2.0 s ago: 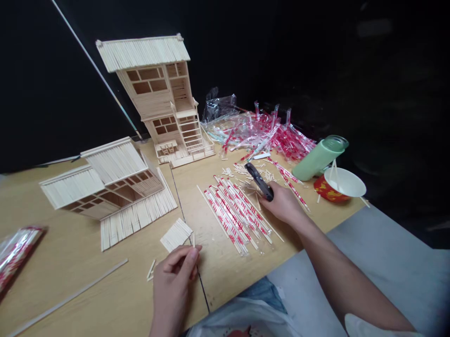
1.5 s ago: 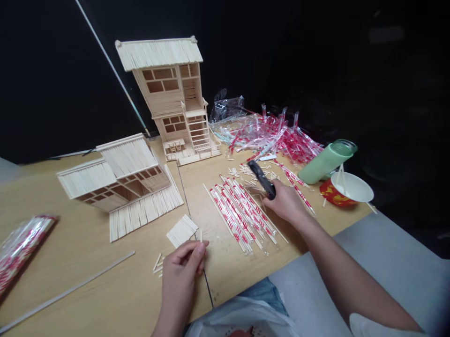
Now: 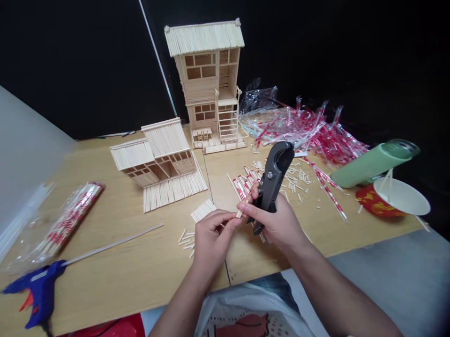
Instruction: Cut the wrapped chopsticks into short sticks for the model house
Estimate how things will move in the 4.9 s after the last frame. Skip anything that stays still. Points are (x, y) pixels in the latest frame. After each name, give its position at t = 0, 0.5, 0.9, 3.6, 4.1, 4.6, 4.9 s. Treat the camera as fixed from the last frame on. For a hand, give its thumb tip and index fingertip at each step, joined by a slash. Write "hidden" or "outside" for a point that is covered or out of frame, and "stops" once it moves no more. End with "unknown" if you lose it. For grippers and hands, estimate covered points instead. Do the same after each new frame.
black hand cutter: (271, 183) (265, 202) (280, 194) (276, 151) (261, 161) (262, 161) (275, 154)
short wooden guide stick: (238, 215) (236, 194) (257, 182) hidden hidden (225, 228) (227, 215)
short wooden stick: (240, 213) (240, 190) (261, 179) hidden hidden hidden hidden
left hand: (240, 219)/(244, 220) (235, 198)/(236, 200) (254, 185)/(251, 189) unknown
right hand: (240, 206)/(252, 200) (256, 210)/(259, 217) (273, 202)/(281, 222) (276, 165)/(278, 162) (273, 168)/(270, 165) (276, 169)/(272, 164) (264, 172)/(268, 167)

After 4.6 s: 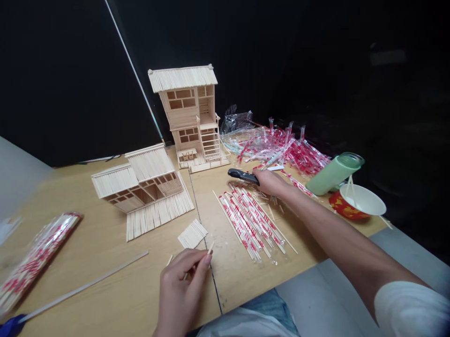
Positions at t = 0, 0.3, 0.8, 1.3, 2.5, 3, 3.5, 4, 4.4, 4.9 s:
black hand cutter: (245, 177) (253, 171) (257, 192) (250, 194) (267, 199) (271, 196) (274, 187) (264, 178) (251, 184) (253, 179)
short wooden guide stick: (211, 249) (212, 235) (231, 213) (231, 223) (243, 189) hidden hidden hidden hidden (179, 272)
short wooden stick: hidden hidden (234, 207) (233, 221) (246, 186) (255, 186) hidden hidden hidden hidden
left hand: (210, 258)/(213, 260) (215, 238)/(219, 244) (233, 220)/(237, 222) (233, 226)/(237, 226) (245, 191)/(238, 197) (251, 190)/(246, 195) (258, 182)/(254, 186) (234, 216)/(230, 225) (185, 276)/(182, 289) (180, 278)/(180, 279)
right hand: (258, 184)/(254, 179) (246, 188)/(249, 183) (232, 213)/(244, 203) (229, 215)/(241, 203) (262, 206)/(272, 221) (266, 205)/(275, 214) (268, 197)/(275, 205) (267, 188)/(269, 186) (261, 194)/(260, 190) (260, 189)/(260, 187)

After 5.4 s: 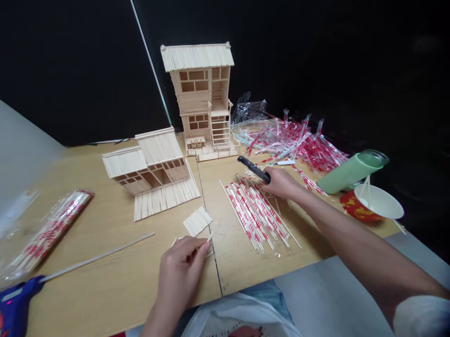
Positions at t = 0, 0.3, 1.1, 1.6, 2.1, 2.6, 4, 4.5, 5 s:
black hand cutter: (256, 170) (256, 182) (257, 184) (269, 178) (274, 192) (287, 188) (268, 156) (258, 155) (269, 155)
short wooden guide stick: (210, 239) (231, 212) (233, 216) (237, 205) (250, 181) (262, 177) hidden hidden (188, 240)
short wooden stick: hidden hidden (235, 214) (239, 202) (254, 178) (266, 175) hidden hidden hidden
left hand: (208, 244)/(211, 249) (234, 213)/(237, 218) (235, 218)/(239, 219) (240, 208)/(241, 212) (248, 184)/(245, 187) (258, 180)/(254, 185) unknown
right hand: (263, 187)/(263, 182) (236, 209)/(246, 200) (233, 209)/(245, 200) (240, 199)/(252, 195) (269, 198)/(275, 218) (282, 193)/(288, 215) (273, 169)/(271, 166) (263, 166)/(261, 159) (256, 173)/(260, 169)

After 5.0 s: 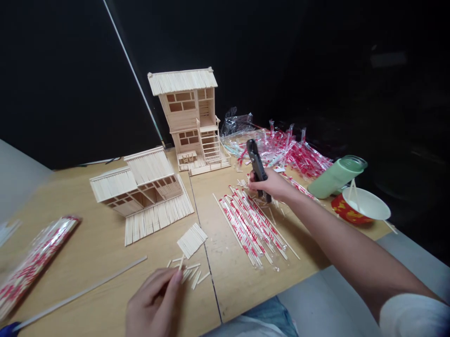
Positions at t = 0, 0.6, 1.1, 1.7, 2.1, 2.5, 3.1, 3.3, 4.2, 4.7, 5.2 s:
black hand cutter: (258, 168) (238, 195) (239, 194) (252, 203) (264, 198) (268, 198) (275, 176) (255, 173) (243, 175) (252, 239) (240, 282)
short wooden guide stick: (181, 264) (218, 222) (219, 229) (227, 201) (242, 191) (248, 189) (238, 217) (200, 259) (164, 297) (191, 305) (225, 312)
short wooden stick: hidden (220, 217) (221, 226) (229, 199) (245, 189) (251, 187) hidden hidden hidden hidden hidden
left hand: (189, 268)/(190, 271) (221, 229)/(224, 229) (222, 231)/(225, 232) (228, 206)/(225, 211) (242, 196)/(235, 201) (247, 192)/(238, 198) (236, 220)/(229, 228) (199, 268)/(196, 272) (157, 310)/(161, 307) (193, 319)/(198, 318) (225, 319)/(228, 323)
right hand: (248, 185)/(251, 181) (218, 224)/(225, 214) (219, 224)/(227, 211) (244, 216)/(255, 226) (257, 210)/(269, 222) (261, 207)/(275, 218) (273, 191)/(278, 191) (257, 187)/(260, 183) (251, 189)/(253, 184) (242, 273)/(245, 256) (228, 323)/(233, 310)

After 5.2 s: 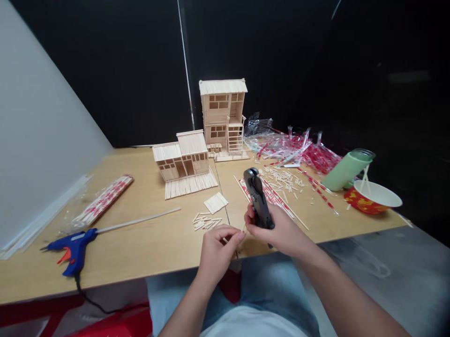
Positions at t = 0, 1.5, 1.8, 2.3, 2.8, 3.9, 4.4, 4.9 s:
black hand cutter: (259, 202) (270, 201) (271, 214) (287, 207) (300, 189) (288, 167) (282, 166) (270, 159)
short wooden guide stick: (244, 230) (243, 224) (246, 203) (266, 191) hidden (208, 228) (203, 228) (203, 229)
short wooden stick: hidden (246, 220) (249, 201) (270, 189) (283, 179) hidden hidden hidden
left hand: (244, 232)/(246, 239) (242, 226)/(245, 231) (243, 208)/(245, 209) (264, 194)/(262, 197) (278, 182)/(273, 188) (205, 232)/(202, 231) (201, 237)/(202, 232) (198, 239)/(203, 233)
right hand: (248, 226)/(252, 220) (252, 221)/(256, 218) (266, 221)/(265, 230) (282, 206)/(287, 230) (289, 196)/(306, 215) (289, 179)/(295, 177) (288, 179)/(287, 177) (276, 172)/(276, 169)

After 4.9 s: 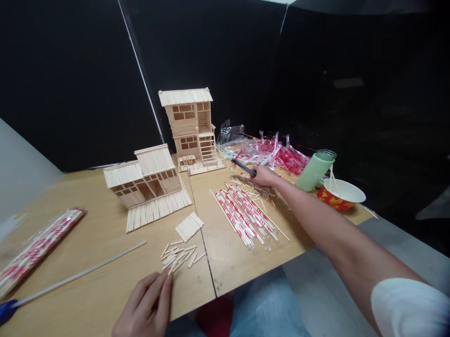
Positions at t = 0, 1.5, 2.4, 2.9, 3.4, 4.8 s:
black hand cutter: (245, 168) (247, 173) (251, 225) (255, 224) (259, 223) (287, 235)
short wooden guide stick: (172, 270) (167, 278) (220, 258) (227, 257) (230, 251) (273, 225)
short wooden stick: hidden hidden (223, 253) (229, 251) (232, 248) (276, 223)
left hand: (165, 286)/(171, 276) (164, 290)/(171, 282) (222, 261)/(226, 261) (227, 261)/(232, 258) (230, 253)/(231, 257) (276, 226)/(273, 236)
right hand: (251, 181)/(252, 178) (247, 190)/(246, 186) (223, 255)/(233, 240) (230, 251)/(240, 239) (232, 250)/(242, 239) (280, 244)/(287, 254)

